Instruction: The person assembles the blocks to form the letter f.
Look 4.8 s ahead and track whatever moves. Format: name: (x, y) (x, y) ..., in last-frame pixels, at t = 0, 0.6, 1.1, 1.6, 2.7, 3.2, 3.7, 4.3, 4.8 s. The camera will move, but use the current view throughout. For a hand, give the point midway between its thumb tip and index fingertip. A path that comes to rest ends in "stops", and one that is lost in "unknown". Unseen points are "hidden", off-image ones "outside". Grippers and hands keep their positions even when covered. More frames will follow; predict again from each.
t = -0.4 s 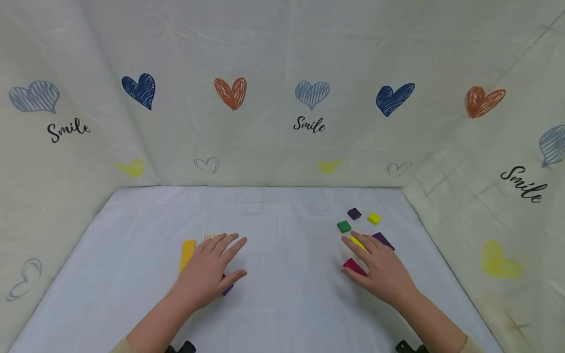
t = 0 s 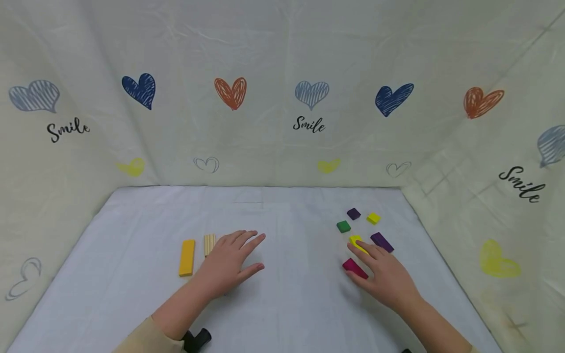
magenta rectangular block: (355, 270) (355, 270) (355, 270) (356, 270) (334, 264) (300, 265) (286, 268) (281, 271) (280, 271)
left hand: (272, 252) (316, 251) (346, 257) (356, 262) (332, 258) (298, 259) (285, 262) (282, 261) (284, 270)
right hand: (356, 261) (365, 269) (367, 276) (367, 280) (344, 271) (310, 273) (295, 277) (296, 275) (293, 270)

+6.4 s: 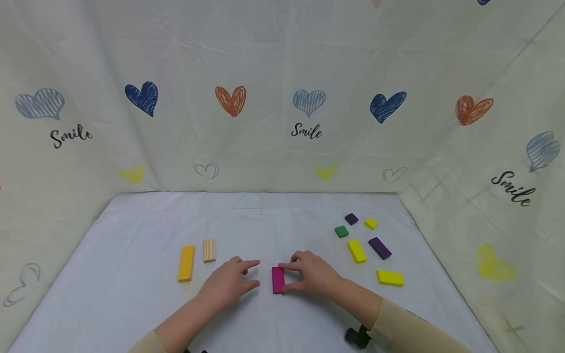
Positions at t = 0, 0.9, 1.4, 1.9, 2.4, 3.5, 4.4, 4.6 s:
violet rectangular block: (219, 286) (217, 287) (224, 285) (227, 282) (245, 260) (277, 254) stops
left hand: (267, 276) (226, 286) (233, 286) (237, 277) (253, 256) (285, 251) stops

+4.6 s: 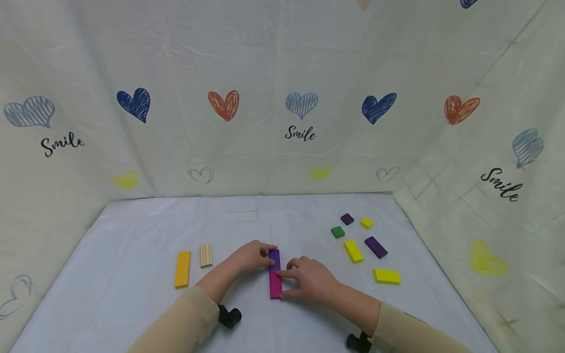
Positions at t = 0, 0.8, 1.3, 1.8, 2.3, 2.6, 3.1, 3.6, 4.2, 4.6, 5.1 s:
long orange block: (183, 269) (183, 269) (183, 269) (183, 269) (183, 269) (183, 269) (183, 269) (183, 269) (183, 269) (181, 269) (208, 248)
left hand: (283, 257) (278, 264) (279, 267) (276, 265) (256, 254) (235, 250) (196, 257) (190, 261) (192, 263) (186, 258) (213, 237)
right hand: (286, 288) (286, 270) (286, 272) stops

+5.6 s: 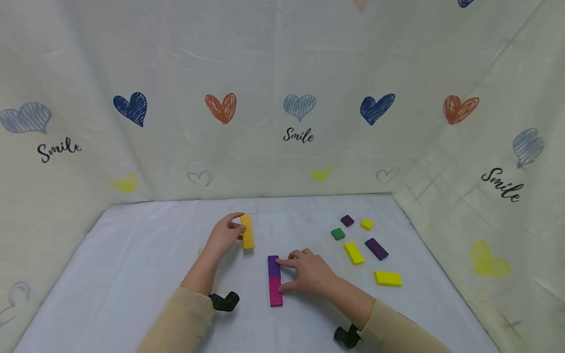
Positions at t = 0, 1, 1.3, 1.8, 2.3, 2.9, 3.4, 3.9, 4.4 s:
magenta rectangular block: (275, 292) (275, 292) (275, 292) (275, 299) (276, 308) stops
violet rectangular block: (274, 267) (274, 267) (274, 267) (274, 273) (274, 280) stops
long orange block: (247, 232) (272, 240) (272, 241) (272, 246) (272, 252) stops
left hand: (252, 220) (276, 231) (276, 233) (277, 239) (276, 244) (275, 243) (266, 243) (240, 240) (212, 251)
right hand: (285, 279) (285, 279) (285, 280) (285, 285) (285, 292) (284, 282) stops

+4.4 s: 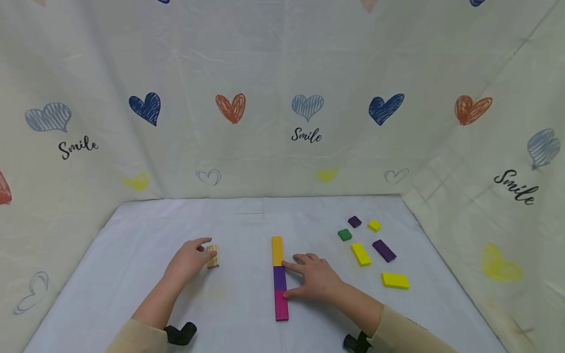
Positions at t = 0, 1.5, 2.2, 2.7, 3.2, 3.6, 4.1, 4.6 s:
striped natural wood block: (213, 256) (218, 253) (248, 244) (257, 243) (260, 242) stops
left hand: (220, 248) (227, 254) (256, 244) (266, 243) stops

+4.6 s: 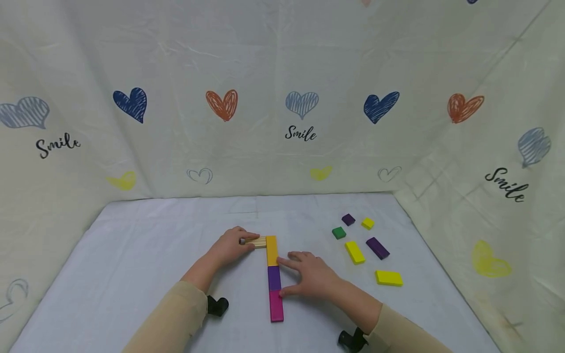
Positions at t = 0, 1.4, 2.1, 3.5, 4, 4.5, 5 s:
yellow rectangular block: (388, 277) (388, 277) (390, 277) (335, 243) (306, 243) (292, 241) (287, 240)
right hand: (285, 278) (369, 267) (390, 281) (338, 248) (309, 245) (295, 242) (290, 243)

